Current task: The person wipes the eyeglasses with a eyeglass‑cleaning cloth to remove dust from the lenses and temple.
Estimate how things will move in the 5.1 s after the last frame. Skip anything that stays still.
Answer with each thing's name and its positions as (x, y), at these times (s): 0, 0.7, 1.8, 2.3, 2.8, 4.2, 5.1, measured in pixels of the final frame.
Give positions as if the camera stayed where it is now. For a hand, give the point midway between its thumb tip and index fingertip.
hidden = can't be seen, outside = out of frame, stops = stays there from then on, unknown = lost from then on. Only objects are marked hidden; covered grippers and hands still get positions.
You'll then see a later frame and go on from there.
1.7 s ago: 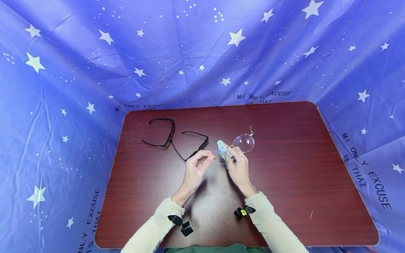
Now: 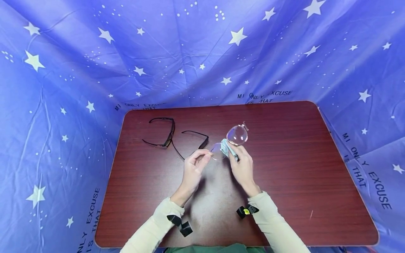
thin metal-framed round eyeglasses: (228, 141) (202, 128) (203, 130) (204, 129) (204, 129) (222, 154) (223, 153)
light blue cleaning cloth: (226, 148) (229, 144) (223, 150) (223, 150) (223, 150) (239, 140) (238, 137)
left hand: (216, 156) (209, 150) (209, 151) (211, 150) (211, 151) (216, 173) (218, 173)
right hand: (234, 147) (237, 148) (233, 152) (233, 153) (234, 153) (244, 137) (244, 135)

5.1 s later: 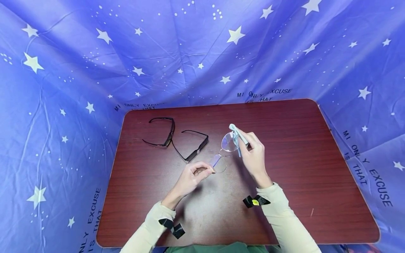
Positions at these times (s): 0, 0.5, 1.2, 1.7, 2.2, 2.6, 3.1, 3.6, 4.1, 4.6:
right hand: (243, 134) (244, 134) (244, 137) (248, 143) (250, 139) stops

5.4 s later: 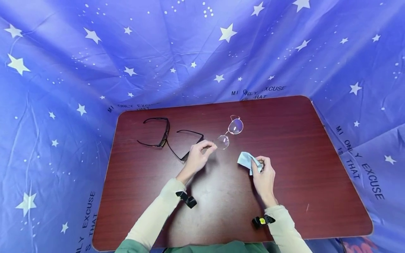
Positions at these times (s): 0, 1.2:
light blue cleaning cloth: (247, 161) (253, 149)
left hand: (222, 148) (222, 138)
right hand: (260, 160) (265, 151)

